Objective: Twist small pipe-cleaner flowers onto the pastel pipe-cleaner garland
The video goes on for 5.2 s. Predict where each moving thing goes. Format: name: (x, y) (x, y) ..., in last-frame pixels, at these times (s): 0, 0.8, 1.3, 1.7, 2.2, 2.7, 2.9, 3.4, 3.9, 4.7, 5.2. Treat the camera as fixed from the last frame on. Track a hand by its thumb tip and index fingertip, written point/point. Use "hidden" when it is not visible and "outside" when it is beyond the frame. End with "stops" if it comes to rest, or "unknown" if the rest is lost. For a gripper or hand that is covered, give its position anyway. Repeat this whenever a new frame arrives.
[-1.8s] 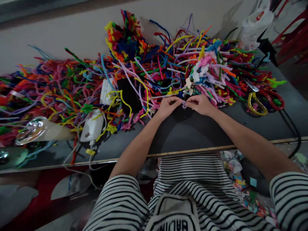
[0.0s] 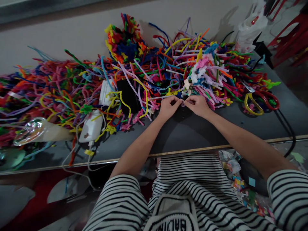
lavender pipe cleaner: (183, 103) (184, 103) (182, 101) (183, 100) (184, 104) (182, 97) (185, 95) (185, 104) (184, 104) (184, 101) (183, 100)
left hand: (182, 100)/(180, 105) (182, 99)/(182, 103) (183, 101)/(183, 101) (183, 100)/(183, 102) (185, 106)/(187, 103) (181, 101)/(184, 96) (182, 105)/(186, 96) (179, 103)/(183, 100) (177, 105)/(182, 102) (183, 99)/(183, 103) (182, 99)/(182, 100)
right hand: (183, 102)/(185, 105) (181, 103)/(184, 105) (184, 102)/(183, 104) (189, 95)/(188, 94) (184, 100)/(184, 103) (183, 102)/(182, 102) (186, 97)/(184, 99) (184, 105)/(185, 106) (182, 104)/(185, 106) (186, 100)/(187, 103) (183, 101)/(184, 104)

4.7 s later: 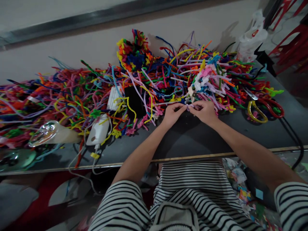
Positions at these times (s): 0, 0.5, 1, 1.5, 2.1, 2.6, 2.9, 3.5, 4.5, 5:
lavender pipe cleaner: (188, 107) (186, 107) (184, 104) (185, 105) (191, 113) (185, 105) (184, 104) (187, 110) (191, 114) (185, 112)
left hand: (187, 106)/(186, 109) (185, 106)/(185, 107) (183, 103)/(183, 103) (183, 103)/(183, 104) (192, 115)/(193, 112) (183, 104)/(183, 104) (182, 103)/(181, 105) (183, 111)/(186, 109) (192, 115)/(190, 117) (185, 113)/(183, 116)
right hand: (189, 107)/(190, 109) (186, 107)/(188, 110) (187, 107)/(186, 109) (189, 106)/(186, 106) (193, 103)/(190, 104) (192, 106)/(190, 109) (186, 109)/(186, 108) (187, 109)/(192, 112) (189, 110)/(186, 109) (196, 103)/(192, 102)

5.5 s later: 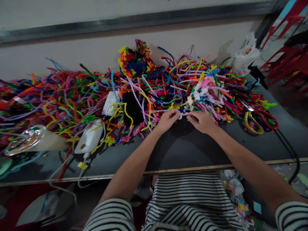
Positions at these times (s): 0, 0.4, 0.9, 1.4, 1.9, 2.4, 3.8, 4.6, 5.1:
left hand: (182, 114)/(180, 116) (184, 115)/(182, 116) (183, 114)/(181, 114) (183, 114)/(184, 115) (184, 116)/(182, 121) (183, 116)/(183, 120) (187, 121)/(186, 121) (185, 117)/(186, 111) (186, 117)/(188, 111)
right hand: (188, 117)/(188, 118) (187, 118)/(184, 119) (187, 119)/(183, 118) (185, 117)/(184, 117) (187, 117)/(186, 119) (186, 115)/(186, 119) (190, 113)/(188, 110) (186, 118)/(184, 121) (184, 117)/(182, 117)

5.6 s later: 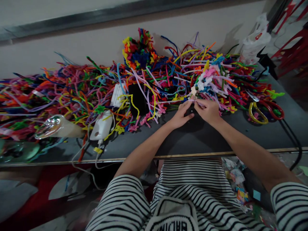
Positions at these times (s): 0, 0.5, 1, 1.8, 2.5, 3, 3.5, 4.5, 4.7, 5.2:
lavender pipe cleaner: (193, 101) (195, 100) (195, 99) (190, 110) (189, 109) stops
left hand: (194, 114)/(195, 101) (196, 118)/(197, 101) (193, 115)/(197, 103) (184, 109)/(190, 106) (187, 107)/(184, 112) (184, 108)/(188, 107) (187, 107)/(188, 110) (189, 105)/(188, 107) (189, 105)/(187, 109) (187, 105)/(188, 104)
right hand: (195, 103)/(194, 106) (195, 103)/(194, 107) (198, 100)/(198, 107) (191, 109)/(190, 110) (191, 109)/(190, 112) (191, 109)/(191, 111) (190, 109)/(190, 111) (190, 107)/(189, 108) (191, 107)/(190, 108) (189, 112)/(186, 107)

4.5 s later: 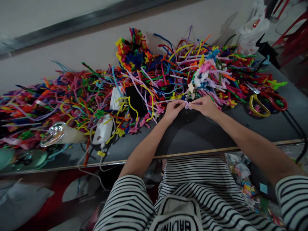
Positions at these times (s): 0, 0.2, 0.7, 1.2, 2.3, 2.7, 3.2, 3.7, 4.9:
lavender pipe cleaner: (188, 105) (188, 105) (187, 106) (185, 104) (185, 108) (185, 104) (184, 102) (187, 112) (185, 101)
left hand: (187, 103)/(186, 105) (187, 103)/(185, 107) (184, 103)/(186, 102) (185, 103)/(185, 105) (186, 110)/(190, 108) (186, 104)/(188, 103) (185, 102)/(186, 98) (188, 113)/(190, 114) (185, 101)/(184, 101)
right hand: (188, 105)/(187, 106) (188, 105)/(188, 105) (187, 110)/(184, 105) (189, 106)/(186, 101) (188, 106)/(185, 108) (188, 110)/(186, 112) (189, 103)/(185, 100) (191, 107)/(182, 105) (187, 102)/(189, 110)

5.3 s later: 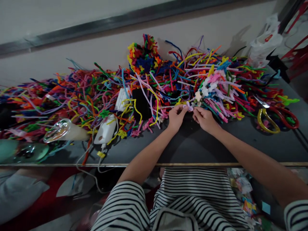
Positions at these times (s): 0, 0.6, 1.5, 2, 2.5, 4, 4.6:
lavender pipe cleaner: (189, 108) (190, 110) (192, 112) (193, 120) (196, 119) (194, 116) (193, 116)
left hand: (188, 107)/(187, 106) (192, 111)/(191, 106) (187, 109)/(189, 106) (188, 120)/(194, 118) (191, 120)/(194, 117) (191, 115)/(188, 120) (190, 115)/(191, 113)
right hand: (193, 110)/(188, 111) (195, 113)/(191, 110) (192, 114)/(191, 115) (194, 122)/(193, 121) (194, 121)/(194, 120) (192, 118)/(192, 120) (192, 115)/(192, 118)

